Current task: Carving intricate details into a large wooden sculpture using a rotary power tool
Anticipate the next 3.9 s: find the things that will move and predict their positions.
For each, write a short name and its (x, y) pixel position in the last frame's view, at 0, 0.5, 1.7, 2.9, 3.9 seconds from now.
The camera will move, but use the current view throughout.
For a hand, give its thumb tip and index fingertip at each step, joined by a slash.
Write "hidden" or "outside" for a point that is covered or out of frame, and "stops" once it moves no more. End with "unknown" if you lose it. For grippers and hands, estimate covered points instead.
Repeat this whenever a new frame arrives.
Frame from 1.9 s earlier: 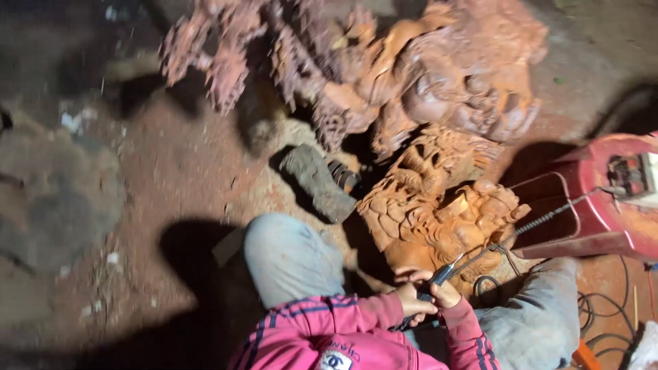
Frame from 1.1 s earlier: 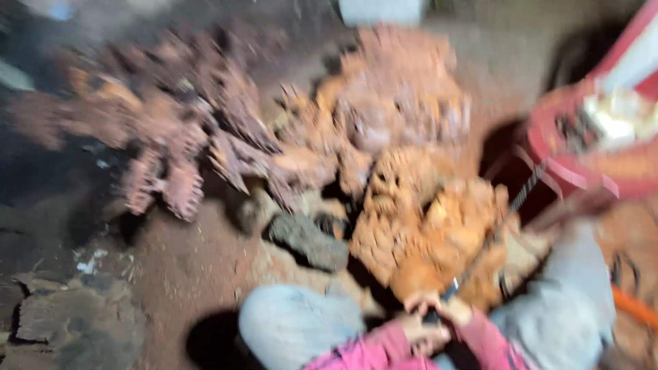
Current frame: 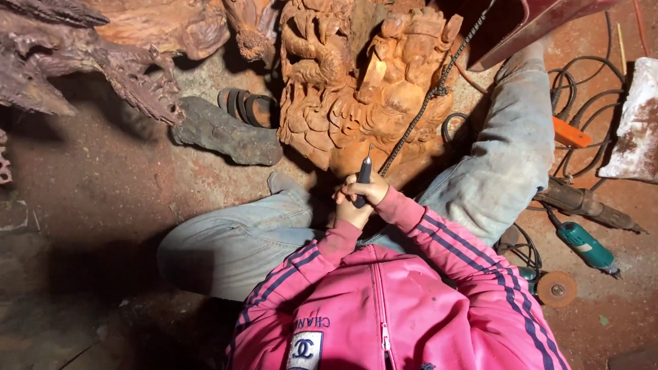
dark pen-shaped rotary carving tool: (363, 185) (361, 183) (361, 182) (366, 191) (105, 310)
black coiled tool cord: (435, 92) (435, 92) (435, 92) (435, 92) (424, 153)
left hand: (369, 201)/(360, 200) (371, 200)/(367, 204) (370, 202)/(366, 206) (380, 215)/(364, 225) (71, 318)/(94, 325)
right hand: (336, 193)/(348, 201) (376, 139)/(365, 133) (373, 146)/(367, 147) (348, 212)/(341, 212) (522, 100)/(516, 80)

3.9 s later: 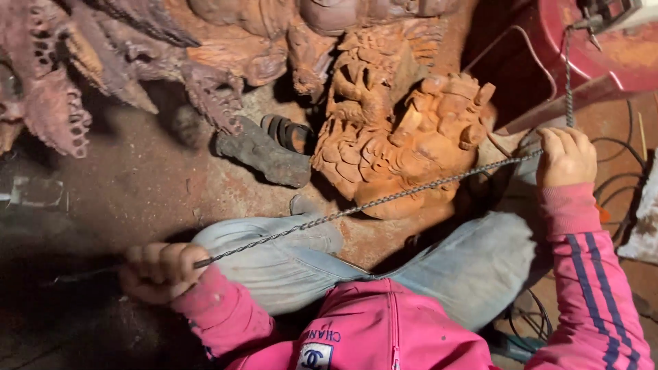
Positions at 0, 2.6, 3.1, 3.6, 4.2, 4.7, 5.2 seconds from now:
dark pen-shaped rotary carving tool: (154, 268) (336, 201) (367, 188) (404, 173) (421, 167) stops
black coiled tool cord: (452, 179) (462, 131) stops
left hand: (128, 268)/(143, 280) (355, 209)/(349, 218) (377, 194)/(375, 213) (407, 171)/(398, 165) (427, 170)/(411, 150) stops

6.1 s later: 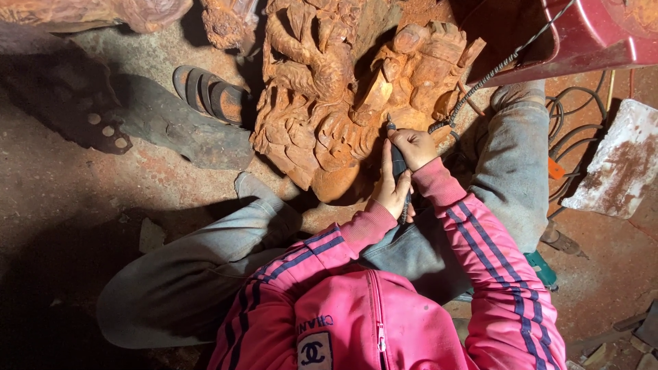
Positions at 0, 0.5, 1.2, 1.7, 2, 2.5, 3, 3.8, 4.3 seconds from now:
dark pen-shaped rotary carving tool: (398, 163) (398, 170) (407, 172) (407, 173) (412, 179) (417, 174) (415, 175) stops
left hand: (406, 174)/(384, 143) (406, 178)/(382, 151) (418, 177)/(396, 159) (417, 177)/(398, 160) (424, 186)/(406, 168) (429, 180)/(404, 160) (428, 180)/(401, 160) (424, 174)/(402, 156) (424, 171)/(401, 155)
right hand: (390, 133)/(395, 151) (386, 139)/(393, 155) (391, 142)/(402, 156) (390, 143)/(402, 156) (394, 152)/(406, 164) (402, 146)/(417, 160) (396, 147)/(413, 158) (391, 143)/(404, 156) (392, 141)/(401, 154)

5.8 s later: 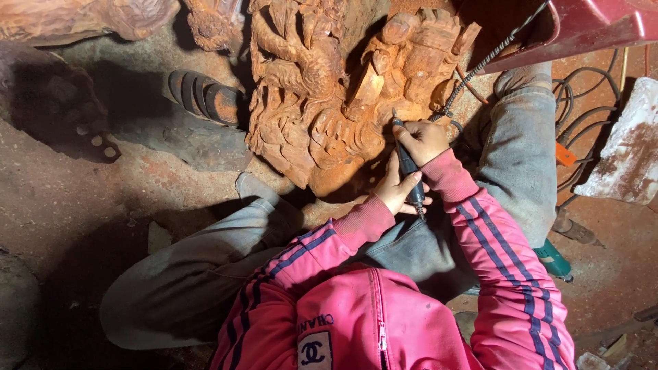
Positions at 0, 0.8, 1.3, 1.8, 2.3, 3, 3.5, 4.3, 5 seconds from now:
dark pen-shaped rotary carving tool: (408, 164) (400, 168) (404, 162) (418, 169) (420, 153) (420, 151) (419, 156) (418, 157) (422, 153)
left hand: (418, 172)/(397, 149) (410, 171)/(390, 153) (412, 169)/(391, 146) (434, 183)/(419, 171) (436, 169)/(421, 153) (435, 168)/(420, 152) (434, 172)/(419, 158) (432, 174)/(422, 157) (432, 169)/(424, 152)
right hand: (395, 130)/(406, 147) (382, 135)/(400, 150) (392, 126)/(402, 145) (401, 144)/(410, 153) (397, 132)/(410, 136) (394, 133)/(407, 137) (390, 141)/(404, 140) (389, 141)/(404, 142) (397, 141)/(408, 138)

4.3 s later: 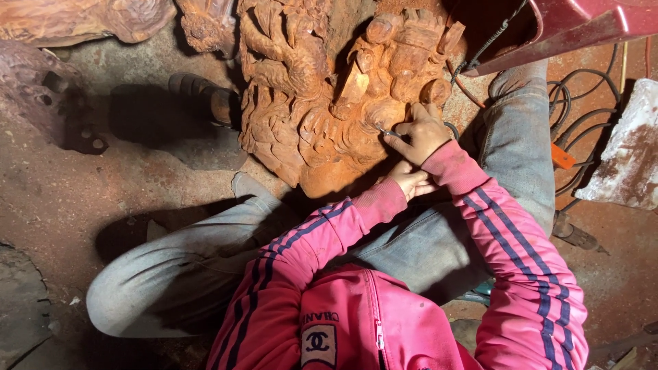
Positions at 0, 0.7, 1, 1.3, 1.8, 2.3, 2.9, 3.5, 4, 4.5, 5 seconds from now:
dark pen-shaped rotary carving tool: (418, 155) (424, 152) (423, 153) (423, 149) (421, 154) (405, 164) (404, 165) (403, 169) (385, 179) (361, 163) (358, 144)
left hand: (433, 172)/(425, 156) (436, 169)/(429, 153) (434, 171)/(429, 156) (437, 168)/(430, 152) (436, 168)/(426, 154) (421, 179)/(413, 161) (419, 184)/(411, 164) (413, 190)/(408, 170) (389, 178)/(387, 181) (367, 165)/(359, 159) (364, 153)/(371, 128)
right hand: (387, 139)/(402, 140) (395, 139)/(406, 136) (394, 144)/(404, 140) (393, 142)/(404, 139) (390, 146)/(402, 143) (385, 146)/(398, 148) (385, 148)/(399, 149) (392, 147)/(404, 153) (385, 141)/(388, 158) (377, 132)/(365, 146) (381, 119)/(366, 124)

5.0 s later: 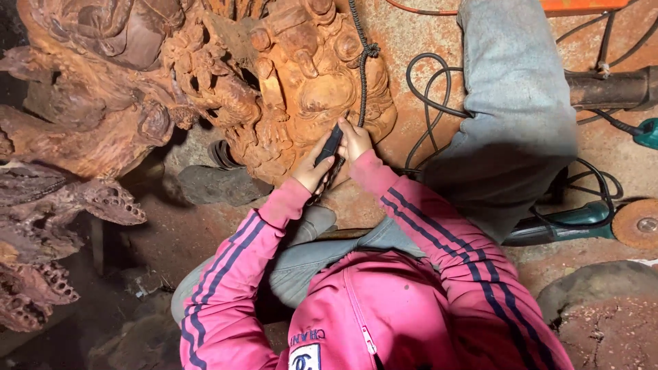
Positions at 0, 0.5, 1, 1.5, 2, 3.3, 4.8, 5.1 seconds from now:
dark pen-shaped rotary carving tool: (328, 151) (311, 145) (306, 149) (324, 159) (333, 160) (318, 174) (352, 158) (349, 158)
black coiled tool cord: (364, 62) (364, 62) (364, 94) (389, 86) (384, 80) stops
left hand: (330, 157)/(329, 132) (321, 157)/(321, 127) (312, 162)/(308, 131) (327, 174)/(319, 146) (336, 171)/(324, 147) (319, 177)/(308, 159) (358, 164)/(343, 144) (353, 166)/(340, 145)
right hand: (339, 118)/(334, 127) (333, 114)/(321, 124) (350, 119)/(346, 114) (379, 104)/(378, 93) (344, 127)/(344, 132) (316, 143)/(319, 160) (348, 124)/(344, 140) (347, 125)/(341, 141)

